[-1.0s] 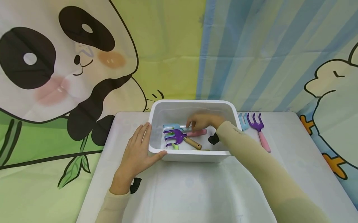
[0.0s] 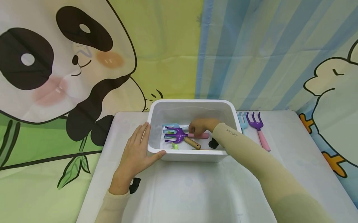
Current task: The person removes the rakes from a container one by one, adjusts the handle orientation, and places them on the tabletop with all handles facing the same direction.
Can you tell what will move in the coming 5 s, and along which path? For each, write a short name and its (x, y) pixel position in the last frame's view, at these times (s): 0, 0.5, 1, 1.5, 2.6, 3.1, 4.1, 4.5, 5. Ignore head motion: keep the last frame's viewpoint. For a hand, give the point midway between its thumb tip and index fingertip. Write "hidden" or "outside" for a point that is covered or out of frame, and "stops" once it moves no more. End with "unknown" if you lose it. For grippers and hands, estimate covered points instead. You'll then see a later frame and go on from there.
purple rake with pink handle: (186, 135) (187, 136) (187, 136) (186, 134) (194, 123) (209, 116) (247, 115) (260, 116) (277, 118)
right hand: (192, 136) (194, 139) (194, 139) (192, 136) (201, 129) (216, 123) (252, 123) (265, 123) (280, 124)

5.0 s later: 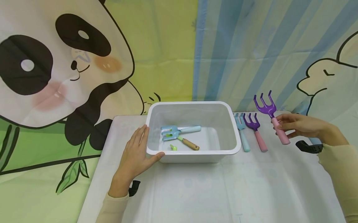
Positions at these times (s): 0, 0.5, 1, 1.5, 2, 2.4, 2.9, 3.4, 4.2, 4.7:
purple rake with pink handle: (272, 117) (277, 122) (273, 126) (273, 127) (272, 129) (272, 130) stops
right hand: (276, 124) (278, 128) (275, 132) unknown

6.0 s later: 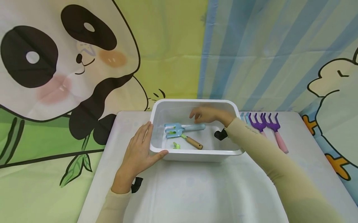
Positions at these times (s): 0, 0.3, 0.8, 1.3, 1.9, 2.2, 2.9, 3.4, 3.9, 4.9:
light blue rake: (185, 129) (185, 129) (185, 129) (186, 130) (188, 130) (189, 128) (193, 125) (198, 123) (204, 122) (249, 131)
right hand: (191, 121) (190, 125) (193, 129) (195, 131) (197, 131) (199, 129) (202, 130) (208, 130) (214, 132) (257, 145)

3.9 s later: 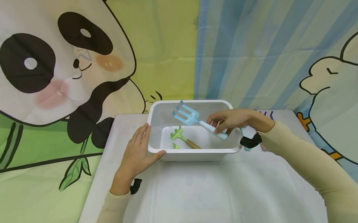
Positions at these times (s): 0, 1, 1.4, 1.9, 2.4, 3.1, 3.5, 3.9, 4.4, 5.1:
light blue rake: (199, 121) (243, 128) (258, 138) (259, 157) (258, 170) (258, 173) stops
right hand: (210, 131) (251, 143) (265, 153) (263, 172) (261, 185) (262, 188) (264, 182) (262, 161) (252, 135) (214, 116)

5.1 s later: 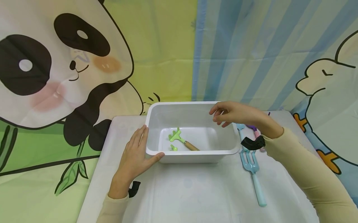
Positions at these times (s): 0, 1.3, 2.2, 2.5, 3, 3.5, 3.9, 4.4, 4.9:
green rake with wooden handle: (185, 142) (185, 142) (184, 142) (185, 144) (184, 143) (186, 139) (185, 134) (187, 132) (196, 127)
right hand: (211, 118) (188, 129) (188, 147) (188, 145) (188, 146) (191, 141) (190, 137) (192, 136) (201, 132)

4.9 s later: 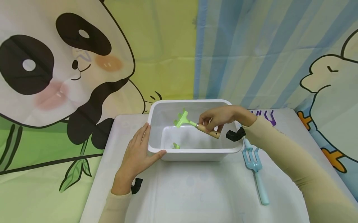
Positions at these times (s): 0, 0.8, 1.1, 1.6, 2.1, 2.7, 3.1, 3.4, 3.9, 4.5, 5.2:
green rake with wooden handle: (197, 125) (229, 125) (239, 129) (261, 141) (272, 157) (277, 168) (276, 169) (275, 167) (276, 167) (273, 167) (273, 167)
right hand: (202, 130) (234, 133) (245, 137) (266, 148) (275, 164) (279, 176) (278, 176) (277, 175) (277, 175) (279, 156) (255, 129)

